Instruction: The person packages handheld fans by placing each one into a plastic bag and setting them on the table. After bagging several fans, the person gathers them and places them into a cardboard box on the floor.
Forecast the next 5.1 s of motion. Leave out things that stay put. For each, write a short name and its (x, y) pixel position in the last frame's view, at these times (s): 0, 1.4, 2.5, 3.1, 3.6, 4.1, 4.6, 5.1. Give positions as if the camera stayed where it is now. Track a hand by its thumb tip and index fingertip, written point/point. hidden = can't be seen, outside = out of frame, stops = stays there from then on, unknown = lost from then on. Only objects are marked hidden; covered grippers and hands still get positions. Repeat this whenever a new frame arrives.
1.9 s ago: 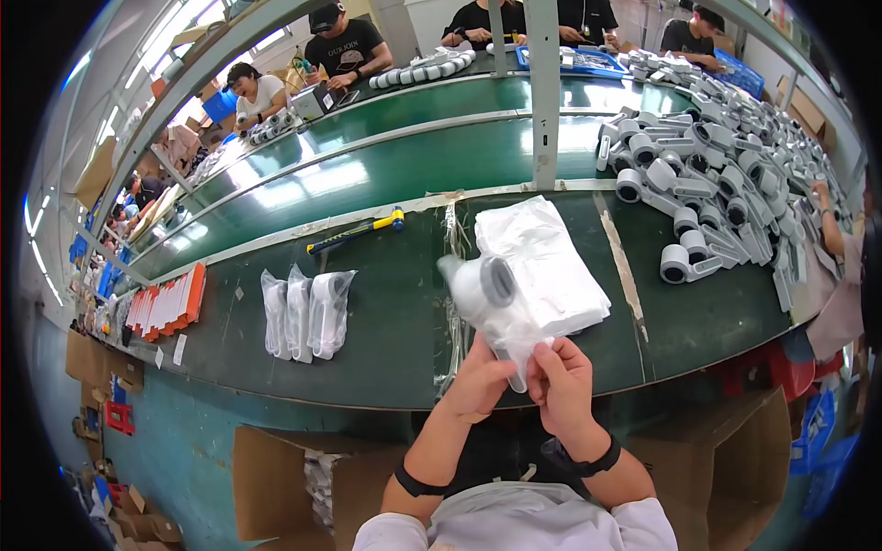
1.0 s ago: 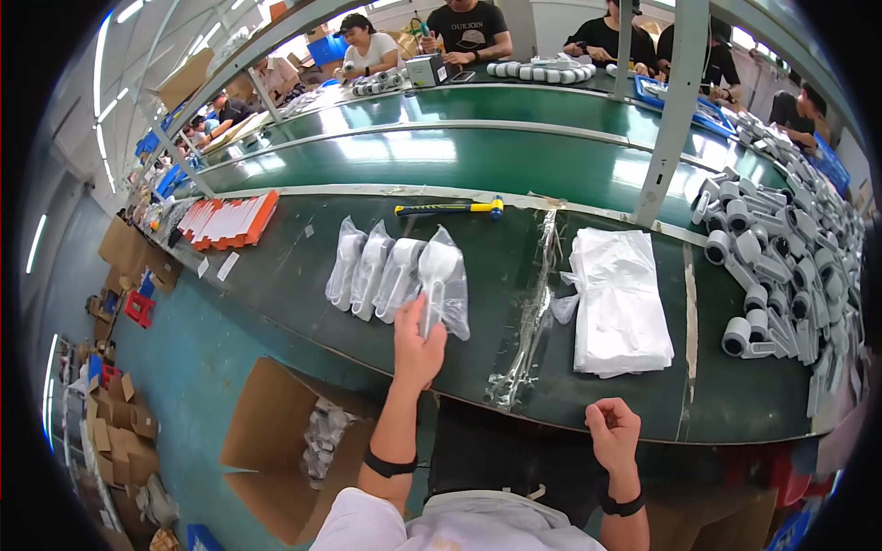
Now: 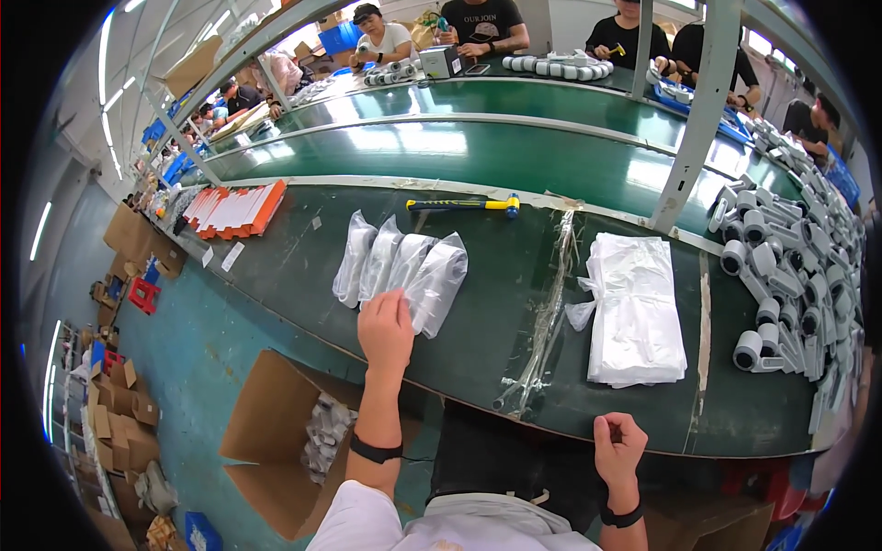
white handheld fan: (758, 355) (758, 355) (758, 355) (748, 370) (722, 401) (696, 416) (680, 414) (690, 360)
left hand: (401, 301)/(400, 294) (396, 333)/(384, 316) (473, 360)/(473, 348) (481, 359)/(481, 351) (607, 392)/(618, 370) (627, 370)/(633, 363) (635, 343)/(637, 336) (649, 345)/(652, 340)
right hand: (599, 418)/(602, 422) (595, 417)/(599, 421) (640, 423)/(647, 419) (752, 389)/(756, 369) (709, 424)/(713, 412) (684, 433)/(690, 415) (640, 425)/(649, 408) (653, 362)/(665, 353)

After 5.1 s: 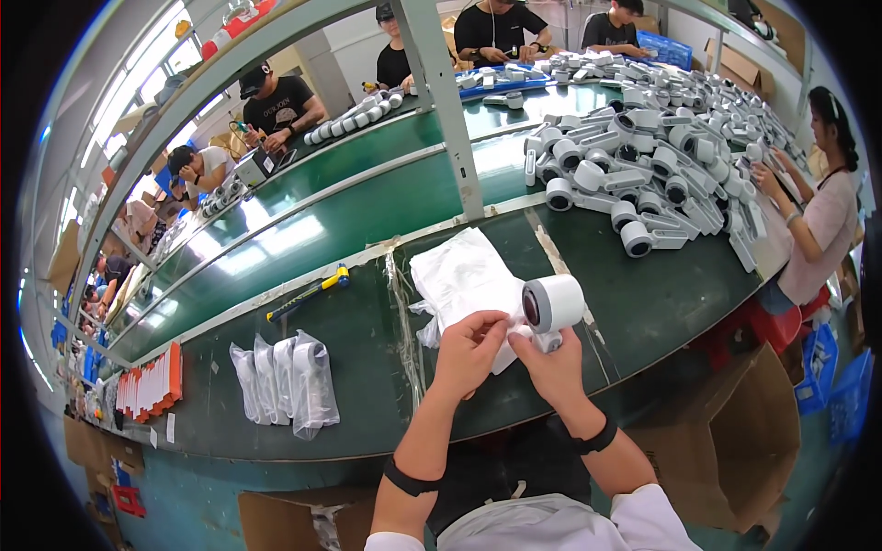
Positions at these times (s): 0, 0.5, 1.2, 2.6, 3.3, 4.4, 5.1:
white handheld fan: (551, 311) (564, 314) (535, 385) (534, 388) (517, 358) (525, 348) (424, 339)
translucent plastic bag: (493, 318) (500, 328) (512, 327) (505, 330) (531, 340) (529, 337) (425, 336)
left hand: (501, 323)/(505, 318) (469, 316)/(473, 307) (503, 325)/(509, 322) (476, 317)/(490, 313) (485, 328)/(498, 325) (516, 355)/(512, 341) (428, 351)/(436, 330)
right hand: (515, 335)/(526, 319) (534, 333)/(541, 318) (547, 415)/(549, 338) (544, 411)/(544, 334) (524, 387)/(514, 343) (544, 344)/(525, 333) (551, 366)/(544, 361)

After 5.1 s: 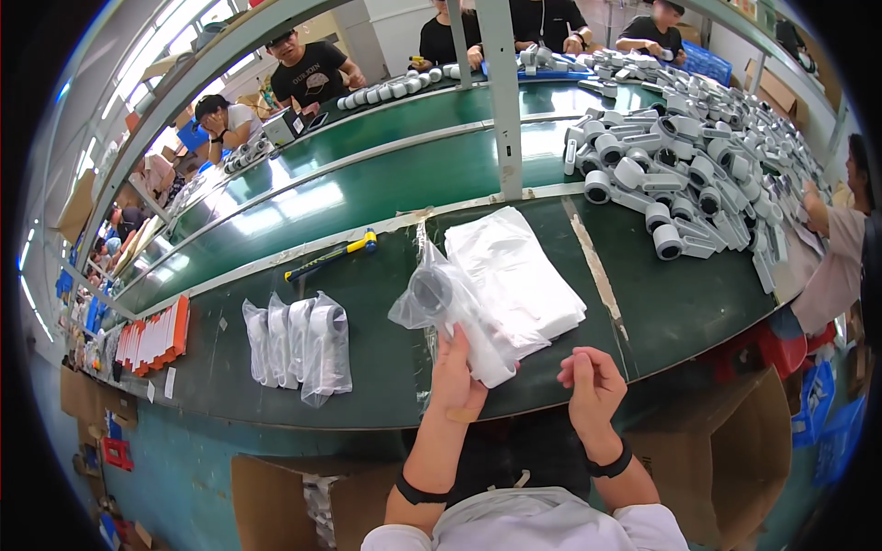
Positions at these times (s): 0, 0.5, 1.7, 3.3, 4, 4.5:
bunch of three bagged white fans: (277, 340) (277, 340) (270, 346) (227, 487) (326, 550) outside
white handheld fan: (452, 314) (456, 309) (327, 352) stops
translucent plastic bag: (452, 311) (448, 308) (326, 355) stops
left hand: (456, 327)/(463, 306) (470, 329)/(458, 308) (257, 367)/(244, 372) (251, 493)/(246, 504) (339, 547)/outside (365, 550)/outside
right hand: (577, 355)/(571, 350) (514, 362)/(518, 357) (513, 391)/(515, 391) (517, 382)/(520, 382) (542, 360)/(550, 359) (529, 365)/(539, 364)

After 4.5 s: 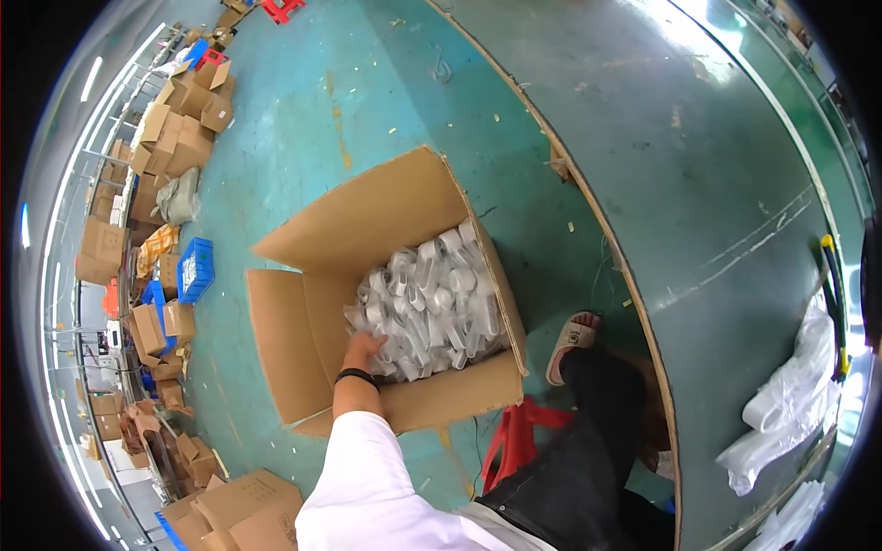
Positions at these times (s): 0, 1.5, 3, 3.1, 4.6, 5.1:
bagged white handheld fan: (795, 375) (760, 309) (375, 320) (375, 320) hidden hidden
white handheld fan: (779, 438) (764, 353) (375, 343) (375, 343) hidden hidden
translucent plastic bag: (776, 441) (760, 359) (375, 343) (375, 343) hidden hidden
left hand: (388, 337)/(368, 333) (735, 379)/(740, 268) (373, 305)/(355, 299) (363, 296)/(346, 290) (737, 546)/(758, 541) outside

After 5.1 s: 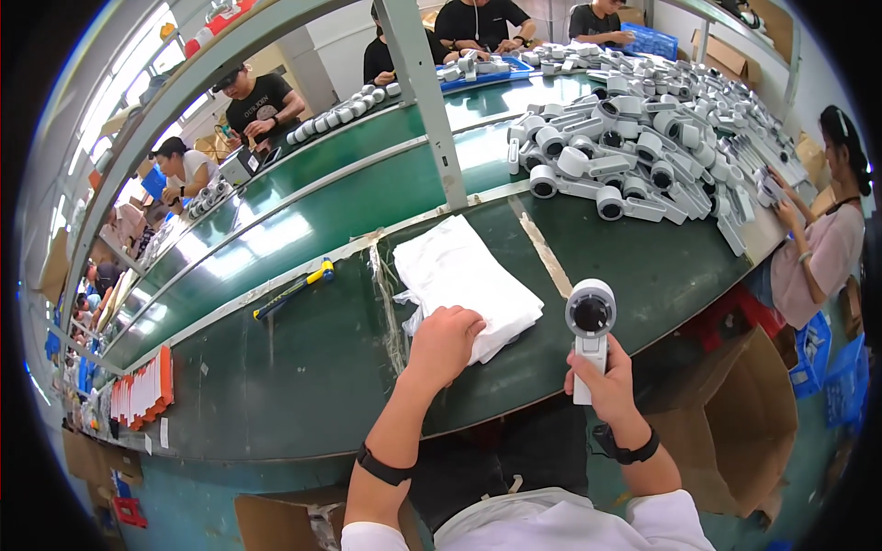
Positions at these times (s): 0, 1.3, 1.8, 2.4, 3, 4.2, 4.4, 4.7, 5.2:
white handheld fan: (590, 331) (498, 329) (507, 318) (412, 349) (295, 348) (281, 347) stops
white handheld fan: (624, 205) (624, 205) (624, 205) (624, 205) (624, 205) (624, 205) (619, 207) (611, 201) (594, 314)
translucent plastic bag: (469, 288) (485, 312) (503, 313) (410, 344) (298, 350) (282, 350) stops
left hand: (480, 328)/(477, 322) (495, 356)/(498, 348) (504, 383)/(508, 376) (415, 353)/(428, 333) (308, 373)/(295, 365) (379, 403)/(364, 388) (377, 404)/(364, 390) (384, 398)/(370, 377) (486, 345)/(482, 333)
right hand: (572, 359)/(575, 339) (505, 351)/(514, 309) (513, 324)/(507, 318) (464, 348)/(456, 345) (463, 407)/(465, 401) (637, 218)/(644, 193) (638, 224)/(637, 206) (624, 233)/(630, 219) (591, 340)/(591, 315)

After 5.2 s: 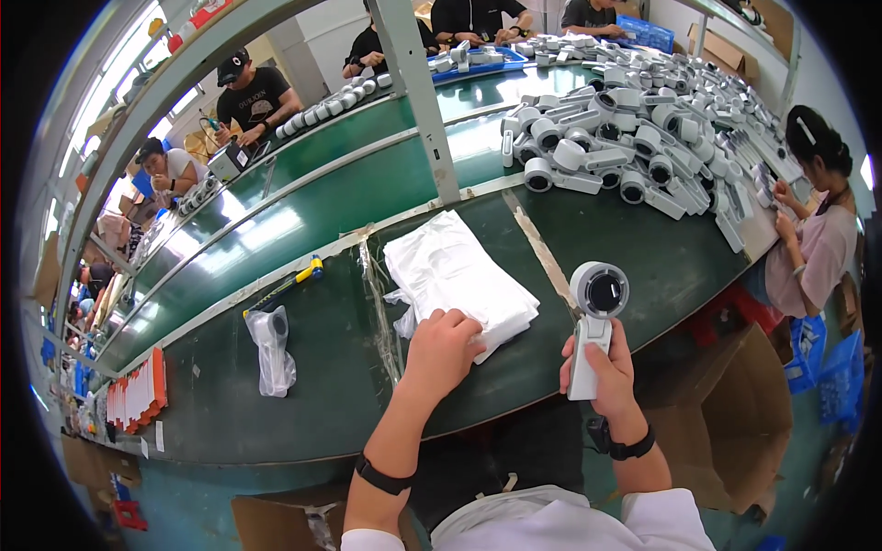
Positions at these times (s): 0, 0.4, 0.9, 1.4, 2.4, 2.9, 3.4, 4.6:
white handheld fan: (595, 320) (579, 325) (505, 377) (496, 358) (496, 353) (487, 338) (486, 325) (338, 370)
translucent plastic bag: (462, 285) (463, 295) (473, 309) (468, 317) (469, 322) (479, 322) (476, 304) (347, 366)
left hand: (481, 346)/(477, 334) (472, 321)/(469, 316) (468, 317)/(468, 312) (452, 322)/(454, 319) (462, 331)/(461, 317) (491, 372)/(507, 363) (463, 367)/(469, 348) (345, 379)/(362, 361)
right hand: (589, 342)/(590, 316) (548, 354)/(553, 330) (520, 393)/(523, 340) (513, 366)/(509, 319) (505, 363)/(509, 317) (496, 349)/(504, 306) (489, 338)/(495, 310) (422, 386)/(419, 353)

